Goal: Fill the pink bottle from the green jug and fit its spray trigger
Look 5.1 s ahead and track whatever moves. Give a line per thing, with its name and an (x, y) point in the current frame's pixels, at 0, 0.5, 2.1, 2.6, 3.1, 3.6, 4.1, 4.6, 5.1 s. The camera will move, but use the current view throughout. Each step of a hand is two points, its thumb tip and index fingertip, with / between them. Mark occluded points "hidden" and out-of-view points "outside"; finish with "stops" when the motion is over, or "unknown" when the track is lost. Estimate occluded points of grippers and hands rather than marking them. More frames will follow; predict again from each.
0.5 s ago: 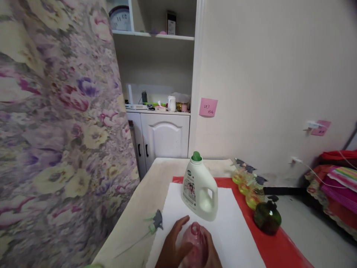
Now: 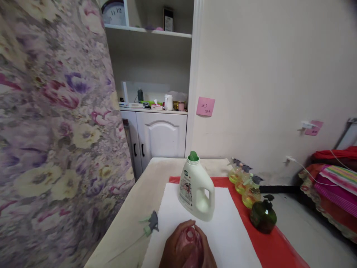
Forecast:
translucent pink bottle: (191, 249) (190, 246) (189, 249) (181, 267) outside stops
pale green detergent jug: (196, 188) (196, 188) (228, 211) (233, 230) (239, 255) (240, 252) (245, 252) (248, 251) (252, 252)
left hand: (193, 242)/(194, 224) (195, 239)/(196, 226) (192, 237)/(196, 232) (188, 245)/(191, 235) (190, 249)/(192, 239) stops
right hand: (189, 255)/(196, 228) (210, 238)/(208, 219) (238, 202)/(254, 229) unknown

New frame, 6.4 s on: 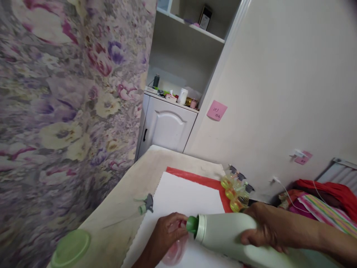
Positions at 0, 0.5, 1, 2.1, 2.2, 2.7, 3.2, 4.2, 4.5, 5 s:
pale green detergent jug: (248, 242) (249, 240) (248, 239) (251, 241) (251, 241) (255, 242) (256, 243) (260, 244) stops
right hand: (245, 241)/(251, 239) (246, 240)/(252, 240) (245, 237)/(250, 237) (244, 236)/(256, 240) (245, 238)/(257, 240) (246, 241)/(256, 239) (245, 240)/(258, 241) (247, 239)/(260, 241) (245, 239)/(259, 240) (246, 240)/(261, 242)

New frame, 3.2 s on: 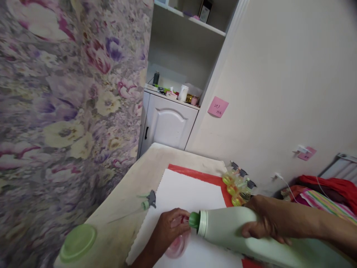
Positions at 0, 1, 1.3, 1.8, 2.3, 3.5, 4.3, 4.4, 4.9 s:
pale green detergent jug: (257, 237) (261, 238) (260, 238) (261, 238) (262, 239) stops

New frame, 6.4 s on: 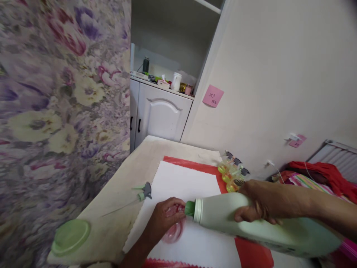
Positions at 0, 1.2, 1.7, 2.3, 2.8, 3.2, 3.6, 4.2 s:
right hand: (238, 219)/(246, 215) (237, 220)/(249, 215) (238, 221)/(254, 218) (238, 220)/(256, 218) (237, 222)/(251, 215) (237, 220)/(249, 212) (237, 221)/(251, 214) (237, 221)/(251, 215)

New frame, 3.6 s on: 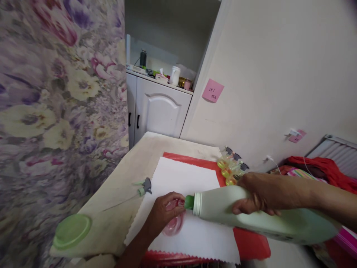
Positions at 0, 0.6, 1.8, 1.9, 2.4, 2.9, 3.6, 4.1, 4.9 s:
pale green detergent jug: (253, 214) (253, 214) (252, 214) (252, 214) (253, 214) (252, 214) (252, 213) (252, 223) (207, 181)
right hand: (236, 214)/(249, 207) (236, 214)/(250, 208) (235, 212)/(250, 207) (234, 212)/(249, 207) (235, 211)/(251, 207) (234, 212)/(253, 209) (233, 211)/(252, 208) (237, 217)/(251, 219) unknown

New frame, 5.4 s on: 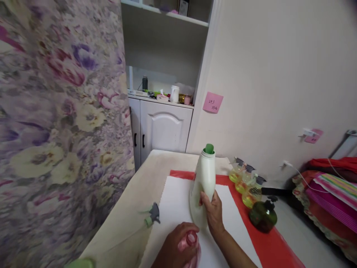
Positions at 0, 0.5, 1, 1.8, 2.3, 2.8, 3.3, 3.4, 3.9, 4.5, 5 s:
translucent pink bottle: (189, 249) (189, 247) (200, 254) (218, 255) (215, 258) stops
grey and green spray trigger with tube: (152, 216) (152, 216) (152, 216) (152, 216) (154, 215) (160, 210) (223, 217) (229, 216) (229, 230) (227, 229) (226, 229)
left hand: (197, 245)/(200, 233) (196, 244)/(199, 232) (205, 241)/(206, 230) (174, 233)/(171, 224) (149, 227)/(150, 215) (163, 216)/(160, 211) (238, 238)/(222, 217) (242, 236)/(228, 217) (242, 248)/(229, 230) (238, 249)/(228, 233) (237, 251)/(229, 235)
right hand: (202, 191)/(204, 197) (204, 202)/(205, 200) unknown

